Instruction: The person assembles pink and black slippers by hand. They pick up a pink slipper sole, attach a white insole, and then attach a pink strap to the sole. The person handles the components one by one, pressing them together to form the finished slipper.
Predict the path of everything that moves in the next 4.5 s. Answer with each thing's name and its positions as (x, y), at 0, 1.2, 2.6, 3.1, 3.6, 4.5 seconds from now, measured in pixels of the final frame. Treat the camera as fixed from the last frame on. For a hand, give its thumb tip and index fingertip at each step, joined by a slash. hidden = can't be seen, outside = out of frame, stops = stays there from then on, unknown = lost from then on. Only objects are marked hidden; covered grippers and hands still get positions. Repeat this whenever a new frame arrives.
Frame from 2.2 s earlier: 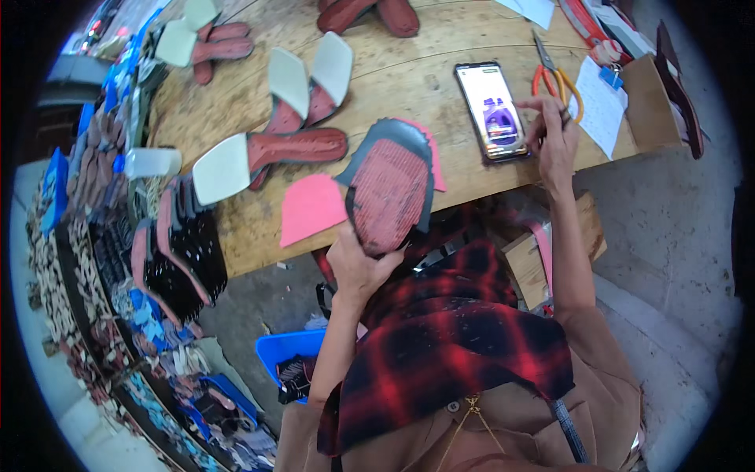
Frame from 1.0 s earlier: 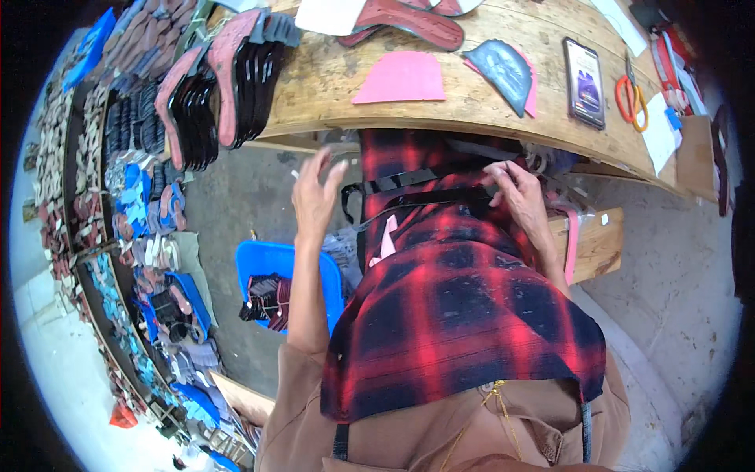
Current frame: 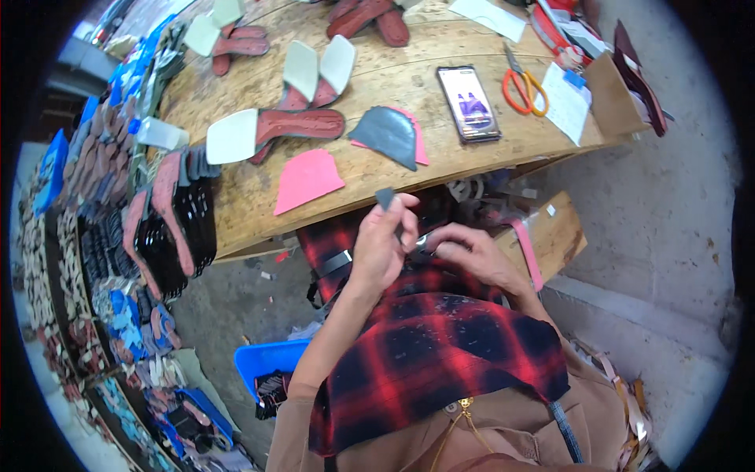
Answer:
black edging strip: (401, 227) (489, 184) (493, 189) (503, 126) (424, 178) (463, 186)
pink sole with white toe pad: hidden hidden (221, 40) (312, 101) (387, 183) (430, 166)
pink sole with white toe pad: hidden (219, 44) (261, 40) stops
small black thread snips: hidden (544, 173) (536, 180) (529, 97) (446, 151) hidden
left hand: (392, 199)/(411, 202) (207, 38)/(186, 55) (179, 33)/(184, 32) (252, 35)/(279, 28) (346, 120)/(358, 120) (415, 135)/(397, 113)
right hand: (439, 249)/(430, 244) (550, 159)/(542, 164) (534, 166)/(531, 166) (489, 87)/(493, 76) (425, 138)/(423, 135) (466, 122)/(467, 128)

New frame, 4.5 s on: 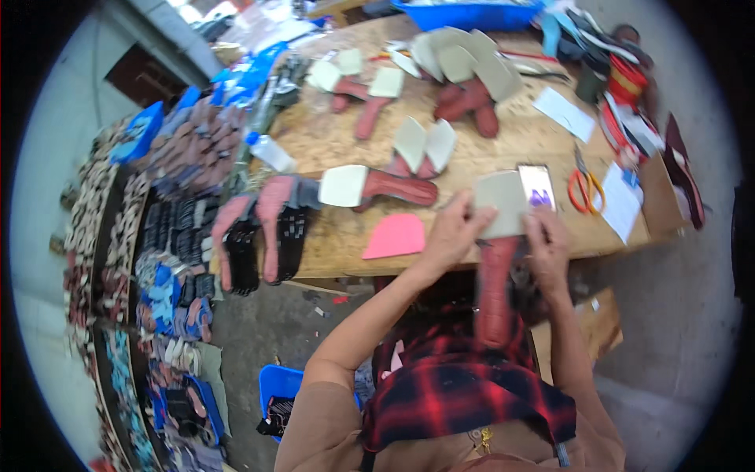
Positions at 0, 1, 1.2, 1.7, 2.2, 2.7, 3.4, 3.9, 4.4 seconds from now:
black edging strip: (519, 265) (479, 288) (502, 292) (519, 292) (531, 286) (516, 289) (535, 297) (525, 289) (484, 233)
pink sole with white toe pad: (498, 248) (484, 262) (517, 280) (508, 307) (515, 306) (503, 316) (504, 327) (497, 318) (452, 287)
small black thread snips: hidden hidden (551, 281) (554, 302) (556, 323) hidden hidden (582, 262) (520, 220)
left hand: (491, 221)/(480, 200) (484, 286)/(486, 310) (488, 356)/(485, 291) (470, 352)/(485, 298) (479, 346)/(504, 303) (493, 352)/(508, 319) (499, 317)/(491, 330) (466, 319)/(471, 311) (465, 338)/(468, 265)
right hand: (531, 216)/(530, 221) (496, 296)/(481, 313) (522, 272)/(513, 268) (532, 301)/(522, 295) (601, 294)/(549, 286) (540, 260)/(509, 268) (571, 266)/(554, 272) (570, 254)/(544, 264) (491, 208)/(475, 213)

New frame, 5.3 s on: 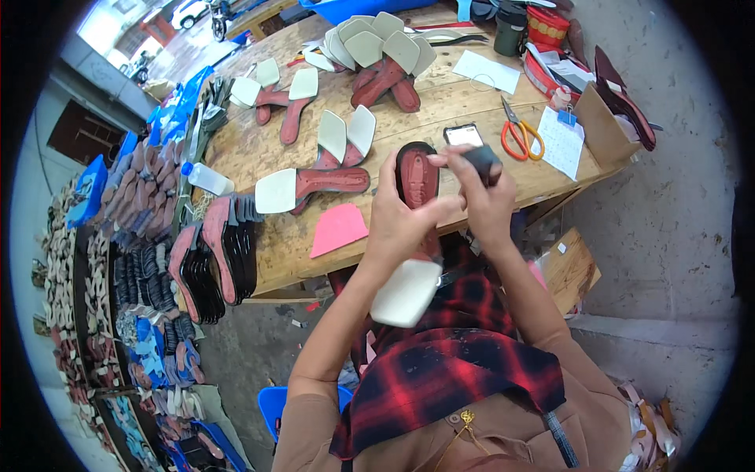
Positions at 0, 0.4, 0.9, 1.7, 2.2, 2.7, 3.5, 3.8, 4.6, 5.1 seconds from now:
black edging strip: (454, 159) (456, 231) (457, 254) (384, 248) (336, 280) (335, 300) (326, 305) (324, 297) (335, 294) (334, 308)
pink sole with white toe pad: (415, 236) (421, 265) (426, 264) (384, 284) (350, 316) (344, 319) (287, 332) (292, 334) (307, 320) (293, 316)
small black thread snips: hidden hidden hidden (422, 232) (364, 249) (365, 275) (366, 309) (366, 294) hidden hidden
left hand: (449, 198)/(412, 153) (413, 184)/(408, 172) (406, 192)/(405, 181) (393, 330)/(377, 284) (357, 352)/(331, 304) (351, 345)/(332, 304) (286, 353)/(318, 312) (267, 354)/(314, 315) (291, 342)/(346, 325) (267, 345)/(329, 315)
right hand: (457, 159)/(448, 156) (460, 242)/(447, 233) (450, 323)/(449, 251) (399, 228)/(397, 242) (335, 261)/(337, 268) (350, 292)/(355, 315) (353, 295)/(354, 316) (354, 290)/(354, 309) (344, 298)/(332, 283) (368, 321)/(357, 308)

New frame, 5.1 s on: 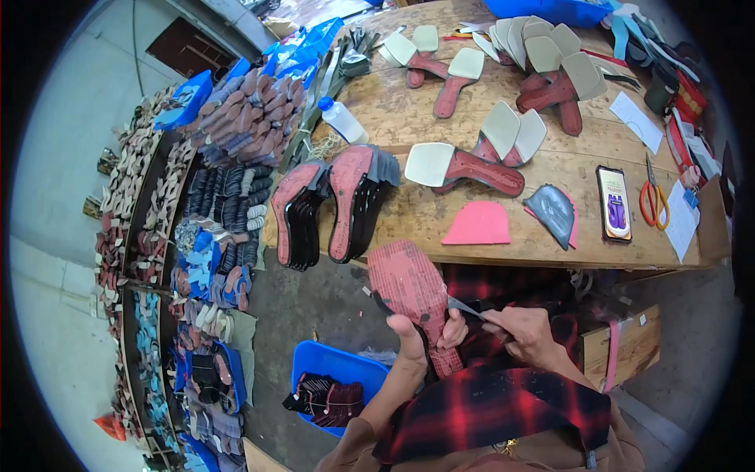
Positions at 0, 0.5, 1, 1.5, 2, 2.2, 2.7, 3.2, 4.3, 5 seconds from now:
black edging strip: (462, 307) (474, 289) (485, 298) (491, 294) (504, 298) (504, 282) (524, 282) (519, 265) (424, 318) (484, 308)
pink sole with white toe pad: (418, 301) (441, 282) (457, 288) (459, 290) (468, 287) (470, 284) (525, 300) (510, 304) (430, 335) (508, 299)
small black thread snips: hidden hidden (502, 261) (515, 260) (517, 267) (521, 246) (567, 276) (560, 254) hidden hidden
left hand: (378, 323)/(454, 312) (385, 282)/(461, 303) (400, 284)/(472, 307) (407, 291)/(485, 306) (439, 307)/(502, 312) (440, 301)/(507, 291) (522, 344)/(514, 292) (495, 352)/(504, 286) (422, 366)/(433, 324) (496, 288)/(499, 291)
right hand: (486, 330)/(484, 314) (498, 268)/(489, 263) (473, 271)/(479, 280) (502, 249)/(490, 280) (492, 273)/(494, 287) (513, 241)/(502, 256) (548, 266)/(533, 273) (525, 254)/(520, 261) (441, 314)/(441, 315) (532, 265)/(521, 259)

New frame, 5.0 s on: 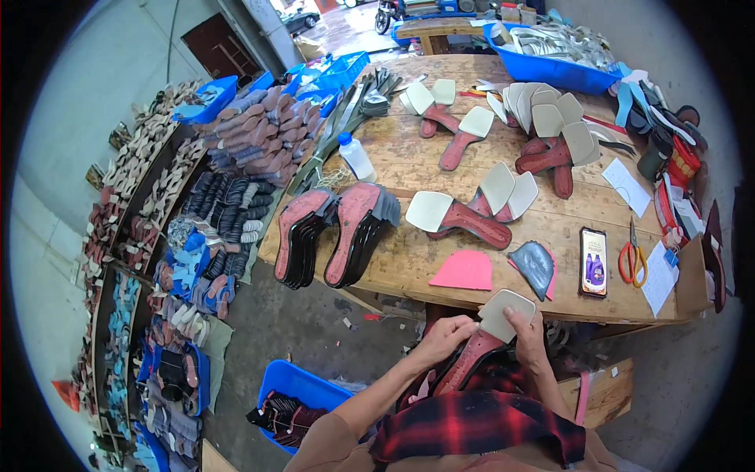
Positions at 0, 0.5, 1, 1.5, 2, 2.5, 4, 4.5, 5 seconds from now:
black edging strip: (460, 345) (463, 335) (457, 355) (456, 351) (492, 304) (511, 278) (476, 277) (483, 337) hidden
pink sole with white toe pad: (484, 339) (478, 341) (483, 338) (482, 337) (480, 297) (497, 275) (467, 266) (474, 309) (495, 299)
dark grey toe cover piece: (533, 267) (533, 267) (533, 267) (533, 267) (533, 267) (533, 267) (533, 267) (539, 256) (516, 293)
left hand: (473, 329)/(475, 332) (464, 349)/(464, 339) (473, 330)/(461, 335) (474, 324)/(472, 331) (469, 277)/(475, 284) (486, 253)/(487, 255) (445, 245)/(468, 231) (476, 309)/(480, 299) (506, 303)/(506, 296)
right hand: (508, 309)/(499, 304) (499, 315)/(484, 310) (507, 314)/(490, 310) (503, 311)/(486, 299) (505, 295)/(500, 296) (498, 299)/(495, 303) (481, 331)/(479, 346) (540, 274)/(544, 265) (544, 302)/(553, 291)

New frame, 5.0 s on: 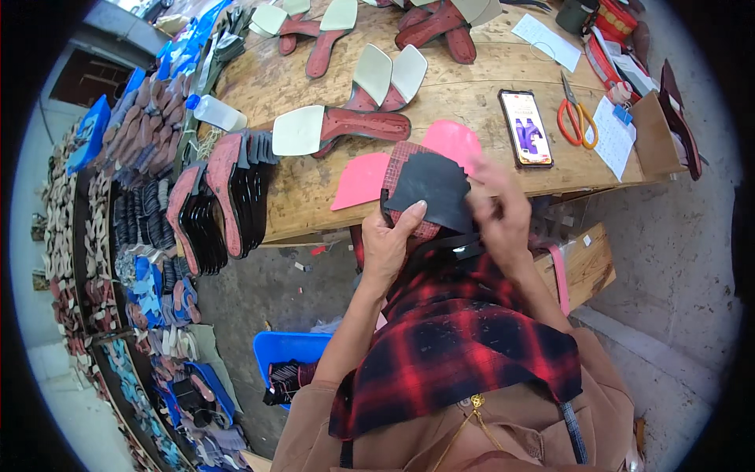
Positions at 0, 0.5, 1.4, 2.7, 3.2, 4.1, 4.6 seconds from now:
pink sole with white toe pad: (407, 206) (431, 225) (424, 236) (224, 175) (217, 179) (228, 185) (217, 196)
dark grey toe cover piece: (431, 191) (436, 196) (431, 207) (250, 149) (243, 149) (246, 148) (237, 159)
left hand: (421, 208)/(420, 197) (424, 240)/(429, 227) (430, 233)/(427, 215) (242, 209)/(217, 204) (238, 215)/(226, 212) (228, 188)/(245, 184) (218, 203)/(232, 193)
right hand: (468, 194)/(477, 178) (464, 181)/(451, 189) (453, 193)/(451, 206) (487, 133)/(485, 138) (484, 133)/(485, 140) (488, 129)/(483, 138) (490, 130)/(485, 136)

